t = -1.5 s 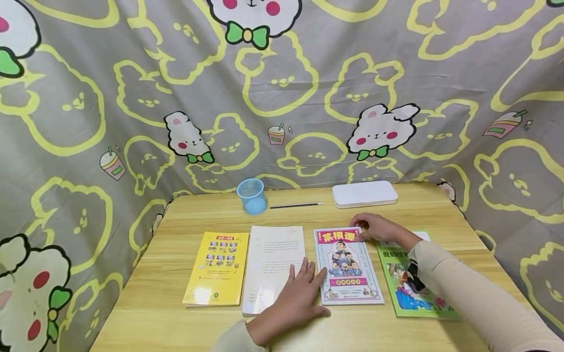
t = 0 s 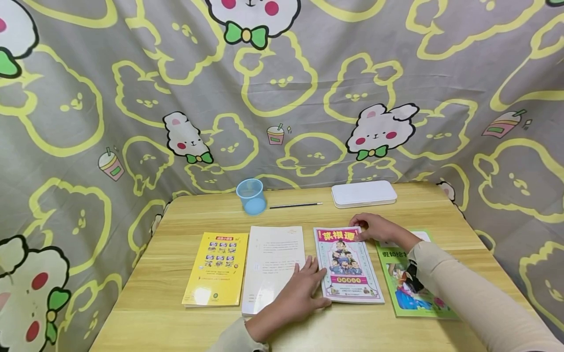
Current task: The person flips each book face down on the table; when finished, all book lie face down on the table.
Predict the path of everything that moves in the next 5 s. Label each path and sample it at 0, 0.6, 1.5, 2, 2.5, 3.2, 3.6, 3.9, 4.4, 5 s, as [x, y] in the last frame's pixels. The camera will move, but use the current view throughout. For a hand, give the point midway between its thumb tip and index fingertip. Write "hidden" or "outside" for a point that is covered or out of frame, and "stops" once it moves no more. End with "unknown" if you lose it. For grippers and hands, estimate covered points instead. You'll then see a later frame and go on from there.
pale blue book with pink title: [346, 264] [347, 261] [347, 258] [347, 258] [344, 257] [340, 255] [334, 255] [329, 255] [321, 255] [320, 255]
left hand: [330, 287] [334, 277] [332, 264] [334, 265] [335, 266] [334, 265] [335, 267] stops
right hand: [353, 234] [353, 234] [352, 234] [352, 234] [348, 232] [334, 227] [327, 224] [325, 219] [321, 213] [323, 213]

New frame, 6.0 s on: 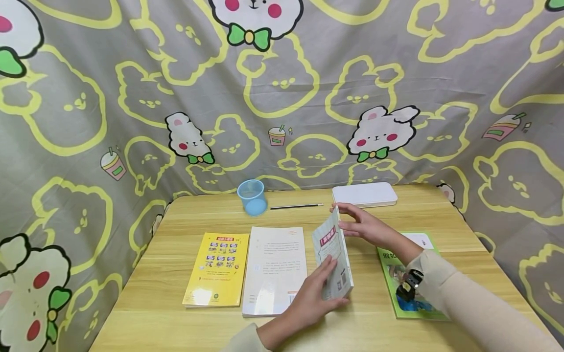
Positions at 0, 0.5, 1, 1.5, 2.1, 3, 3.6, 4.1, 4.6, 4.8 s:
pale blue book with pink title: [332, 257] [337, 261] [342, 266] [346, 266] [344, 266] [339, 267] stops
left hand: [344, 281] [346, 291] [345, 297] unknown
right hand: [336, 215] [341, 218] [349, 226] [357, 232] [359, 239] [354, 241] [356, 240] [371, 238] [388, 237] [394, 237]

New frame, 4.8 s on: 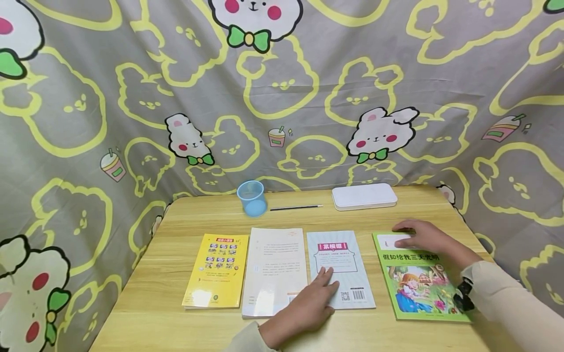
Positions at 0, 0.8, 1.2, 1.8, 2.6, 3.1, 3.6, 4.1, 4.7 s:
left hand: [338, 299] [338, 299] [341, 298] [362, 299] [408, 303] [414, 304] [413, 303] [413, 302] [407, 294]
right hand: [394, 238] [411, 240] stops

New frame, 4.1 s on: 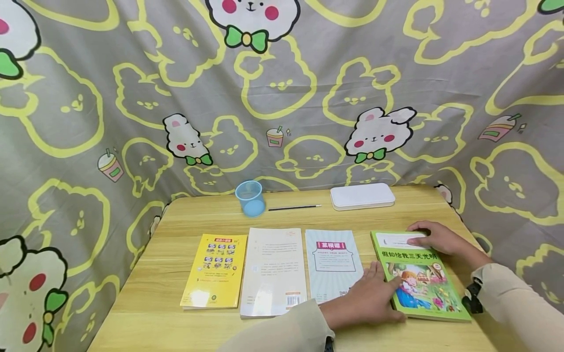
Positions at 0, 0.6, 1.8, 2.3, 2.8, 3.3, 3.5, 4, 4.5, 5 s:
green illustrated book: [417, 273] [416, 272] [415, 269] [413, 267] [409, 265] [403, 262] [402, 261] [397, 259] [390, 257] [384, 254]
left hand: [410, 301] [405, 293] [400, 281] [399, 276] [400, 269] [399, 265] stops
right hand: [409, 239] [409, 239] [409, 238] [408, 237] [401, 231] [393, 226] [390, 223] [386, 210] [383, 207] [382, 206]

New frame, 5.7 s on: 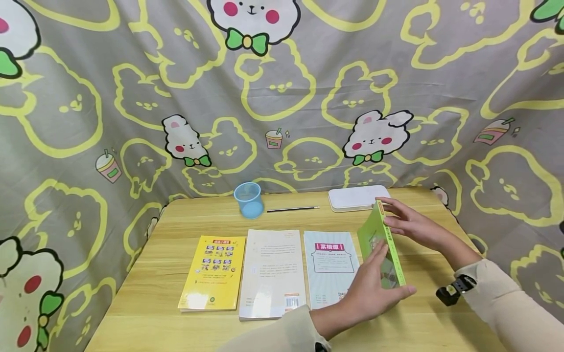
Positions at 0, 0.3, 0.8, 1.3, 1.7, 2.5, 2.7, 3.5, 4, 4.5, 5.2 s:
green illustrated book: [382, 255] [382, 256] [385, 258] [386, 258] [389, 260] [398, 264] [400, 266] [400, 268] [401, 269] [400, 269] [397, 269]
left hand: [404, 264] [405, 262] [404, 273] [403, 281] [402, 286] [404, 299] [404, 300] [403, 305] [398, 305] [398, 306] [393, 302]
right hand: [384, 210] [385, 209] [388, 211] [392, 212] [395, 213] [405, 220] [408, 224] [412, 230] [413, 235] [411, 237] [408, 238]

